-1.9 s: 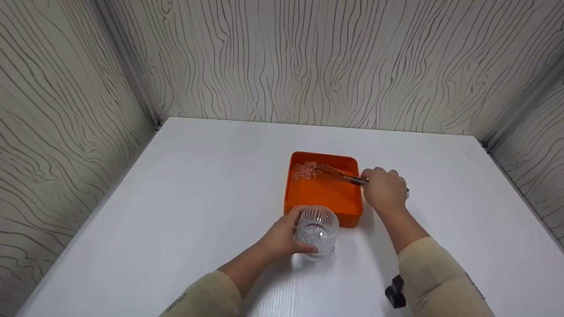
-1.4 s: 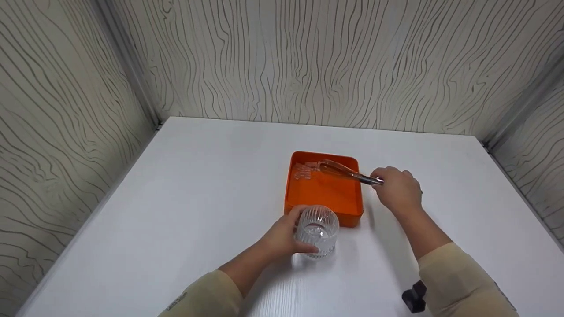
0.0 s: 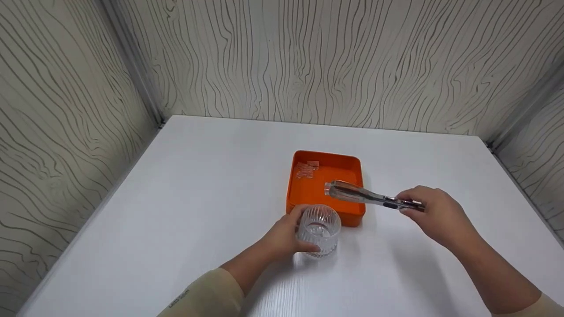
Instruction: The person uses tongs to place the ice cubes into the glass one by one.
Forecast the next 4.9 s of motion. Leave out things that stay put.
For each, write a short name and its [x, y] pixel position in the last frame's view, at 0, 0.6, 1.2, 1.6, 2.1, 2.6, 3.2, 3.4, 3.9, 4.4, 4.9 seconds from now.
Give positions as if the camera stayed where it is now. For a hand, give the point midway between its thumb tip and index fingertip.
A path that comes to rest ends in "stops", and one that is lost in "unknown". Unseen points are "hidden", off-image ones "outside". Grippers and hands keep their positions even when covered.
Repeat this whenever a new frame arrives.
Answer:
metal tongs: [379, 199] [373, 215] [373, 216] [372, 214] [368, 197] [359, 187] [352, 181] [349, 181] [347, 182] [348, 183] [351, 181]
clear ice cube: [330, 188] [322, 209] hidden hidden hidden hidden hidden hidden hidden hidden hidden
right hand: [406, 215] [398, 228] [394, 228] [391, 225] [387, 211] [372, 199] [366, 191] [364, 191] [361, 193] [362, 193] [366, 191]

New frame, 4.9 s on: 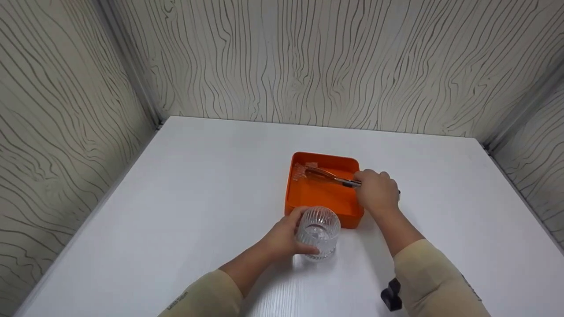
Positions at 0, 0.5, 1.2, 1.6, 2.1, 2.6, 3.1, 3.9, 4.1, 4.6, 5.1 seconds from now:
metal tongs: [350, 183] [361, 180] [357, 183] [350, 184] [346, 185] [348, 186] [353, 186] [363, 186] [359, 187] [349, 188] [349, 190]
clear ice cube: [310, 173] [310, 179] [310, 179] [310, 179] [310, 179] [308, 181] [310, 180] [309, 186] stops
right hand: [364, 193] [374, 191] [370, 194] [363, 192] [359, 194] [360, 195] [366, 195] [376, 196] [370, 198] [361, 200] [361, 198]

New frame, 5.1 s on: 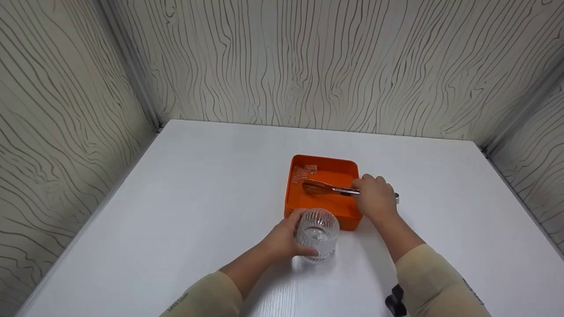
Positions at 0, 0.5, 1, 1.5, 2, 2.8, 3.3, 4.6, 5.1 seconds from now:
metal tongs: [348, 192] [358, 187] [371, 187] [372, 197] [369, 208] [368, 213] [368, 211] [345, 187] [341, 186]
clear ice cube: [308, 188] [313, 179] [323, 179] [324, 190] [320, 205] hidden hidden hidden hidden
right hand: [360, 201] [370, 198] [384, 198] [390, 210] [389, 221] [385, 225] [385, 222] [356, 198] [352, 195]

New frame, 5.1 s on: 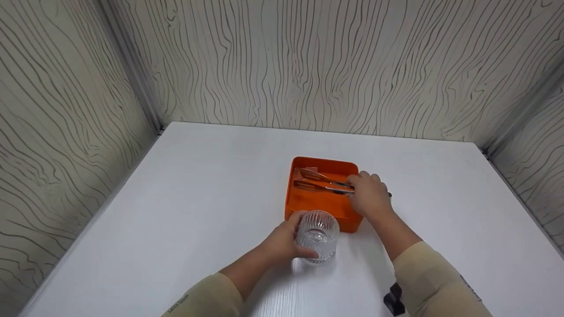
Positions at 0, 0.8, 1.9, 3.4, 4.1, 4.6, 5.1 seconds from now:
metal tongs: [341, 188] [338, 188] [337, 189] [337, 191] [358, 187] [366, 192] [369, 203]
clear ice cube: [295, 182] [295, 182] [295, 182] [295, 184] [312, 177] [317, 181] [316, 197]
right hand: [353, 197] [348, 196] [348, 198] [350, 200] [371, 198] [382, 204] [387, 217]

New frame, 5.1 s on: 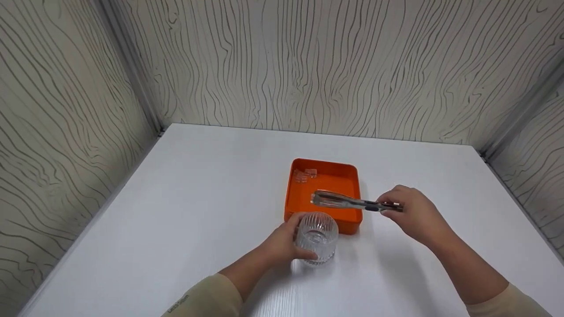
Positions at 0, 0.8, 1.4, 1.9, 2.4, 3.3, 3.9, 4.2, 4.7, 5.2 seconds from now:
metal tongs: [368, 205] [369, 217] [369, 217] [367, 210] [362, 196] [346, 187] [344, 187] stops
clear ice cube: [316, 198] [319, 213] hidden hidden hidden hidden hidden hidden hidden hidden
right hand: [385, 219] [390, 229] [388, 228] [384, 222] [378, 208] [356, 198] stops

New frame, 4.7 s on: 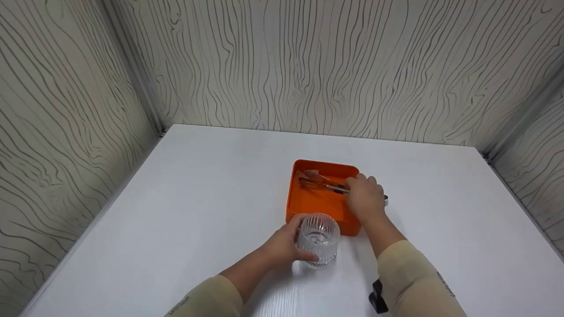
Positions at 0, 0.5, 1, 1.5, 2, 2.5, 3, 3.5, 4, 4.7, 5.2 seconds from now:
metal tongs: [341, 188] [343, 190] [345, 190] [341, 192] [345, 193] [355, 189] [364, 195] [369, 204] [367, 217] [366, 219] [364, 214]
clear ice cube: [303, 180] [303, 180] [306, 180] [303, 183] [305, 184] [310, 180] [316, 185] [319, 198] [316, 214] hidden hidden
right hand: [354, 197] [355, 198] [358, 199] [353, 201] [358, 201] [367, 200] [377, 206] [386, 218] [387, 229] [382, 231] [379, 225]

